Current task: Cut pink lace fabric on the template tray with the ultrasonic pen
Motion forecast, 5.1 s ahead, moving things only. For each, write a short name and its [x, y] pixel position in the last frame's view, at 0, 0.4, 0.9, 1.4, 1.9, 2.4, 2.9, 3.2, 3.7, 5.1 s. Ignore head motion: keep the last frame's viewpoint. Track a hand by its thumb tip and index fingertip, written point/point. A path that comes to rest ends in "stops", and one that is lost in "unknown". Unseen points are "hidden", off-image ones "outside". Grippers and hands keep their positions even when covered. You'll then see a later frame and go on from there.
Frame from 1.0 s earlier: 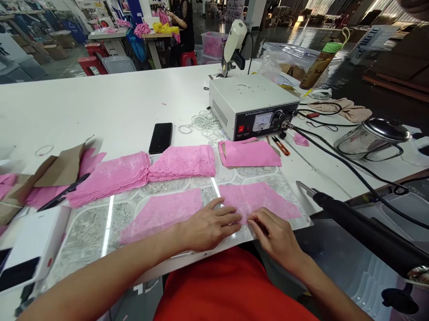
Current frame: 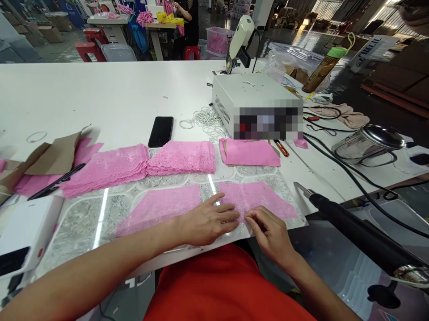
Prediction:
plain pink fabric piece: hidden hidden hidden hidden hidden hidden hidden hidden [250, 152] [247, 203]
plain pink fabric piece: hidden hidden hidden hidden hidden hidden hidden hidden [248, 150] [246, 200]
left hand: [229, 228]/[239, 226] [230, 228]/[239, 226] [230, 227]/[238, 226] [225, 223]/[241, 220] [229, 231]/[234, 212] [221, 179]/[221, 182] [233, 159]/[233, 151] [235, 155]/[234, 148] [232, 155]/[229, 159] [221, 217]/[219, 221]
right hand: [249, 217]/[247, 223] [249, 216]/[247, 221] [251, 216]/[249, 222] [293, 213]/[290, 214] [277, 209]/[271, 200] [259, 171]/[253, 165] [252, 158]/[246, 154] [252, 155]/[247, 154] [265, 160]/[259, 159] [233, 222]/[229, 225]

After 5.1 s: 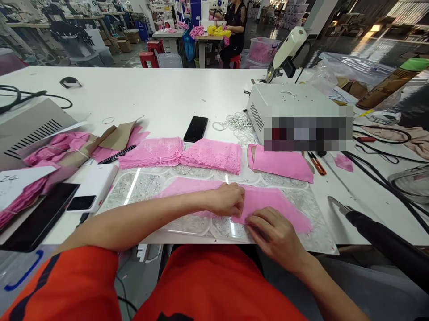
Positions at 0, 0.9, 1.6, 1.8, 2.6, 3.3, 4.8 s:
plain pink fabric piece: [269, 206] [270, 205] [263, 214] stops
plain pink fabric piece: [268, 204] [269, 203] [263, 200] [265, 200] [251, 198] [190, 200] [191, 196]
left hand: [239, 215]/[236, 218] [240, 215]/[235, 218] [235, 207]/[233, 215] [234, 207]/[234, 216] [233, 210]/[231, 219] [188, 187]/[188, 193] [175, 187]/[182, 179]
right hand: [250, 222]/[246, 224] [251, 218]/[248, 223] [294, 209]/[288, 206] [296, 200]/[288, 196] [290, 199]/[280, 197] [208, 181]/[200, 180] [223, 209]/[220, 212]

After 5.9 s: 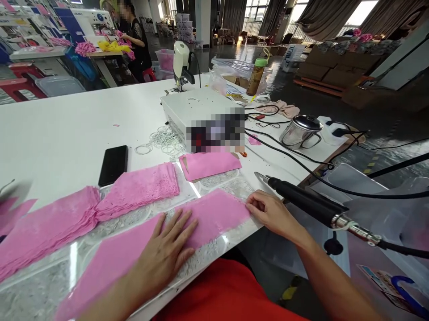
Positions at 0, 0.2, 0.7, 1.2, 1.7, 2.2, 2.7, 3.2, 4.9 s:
black ultrasonic cutting pen: [303, 200] [303, 200] [303, 200] [303, 200] [303, 200] [303, 200] [303, 200] [303, 200] [287, 204]
left hand: [193, 247]/[199, 221] [193, 247]/[198, 219] [193, 246]/[198, 219] [193, 246]/[198, 219] [193, 245]/[199, 219] [195, 236]/[203, 215] [199, 227]/[208, 209] [197, 225]/[205, 207] [230, 229]/[241, 212]
right hand: [248, 204]/[250, 210] [247, 203]/[249, 209] [252, 200]/[250, 204] [248, 204]/[250, 209] [248, 203]/[253, 210] [247, 201]/[247, 203] [249, 202]/[249, 203] [248, 202]/[249, 204] [268, 198]/[288, 181]

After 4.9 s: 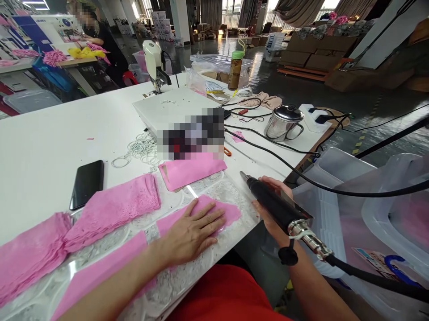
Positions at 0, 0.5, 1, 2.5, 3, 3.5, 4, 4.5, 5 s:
black ultrasonic cutting pen: [273, 205] [330, 190] [322, 201] [325, 203] [290, 216] [260, 228] [207, 275] [200, 272] [197, 276]
left hand: [217, 240]/[228, 219] [218, 242]/[229, 221] [218, 242]/[229, 221] [221, 253]/[228, 222] [160, 265]/[182, 253] [159, 273]/[180, 258] [158, 274]/[184, 264] [162, 276]/[184, 266] [162, 275]/[183, 264]
right hand: [252, 202]/[271, 181] [316, 179]/[305, 170] [303, 195]/[294, 192] [306, 199]/[296, 192] unknown

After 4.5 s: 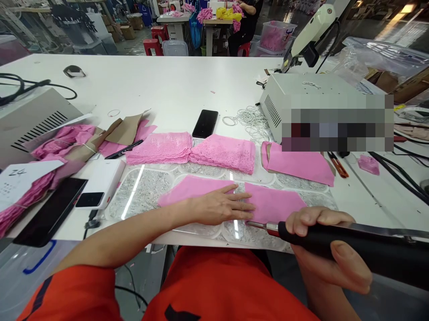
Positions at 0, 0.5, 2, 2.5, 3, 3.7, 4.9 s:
black ultrasonic cutting pen: [345, 244] [340, 244] [324, 237] [320, 230] [318, 229] [313, 229] [285, 219]
left hand: [234, 214]/[252, 223] [235, 214]/[252, 220] [207, 218]/[221, 213] [208, 218]/[222, 213] [207, 217]/[221, 213] [207, 219]/[222, 214] [190, 195]/[196, 193]
right hand: [337, 244]/[323, 223] [330, 242]/[319, 228] [310, 233]/[299, 216] [306, 229]/[296, 212] [303, 228]/[294, 212] [293, 226]/[286, 216] [291, 217]/[287, 204]

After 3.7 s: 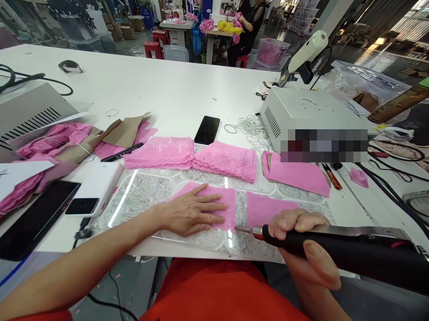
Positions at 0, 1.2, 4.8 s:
black ultrasonic cutting pen: [328, 245] [295, 233] hidden
left hand: [210, 229]/[225, 223] [193, 203]/[198, 201] [153, 208]/[179, 205]
right hand: [307, 241]/[299, 230] [302, 231]/[296, 217] unknown

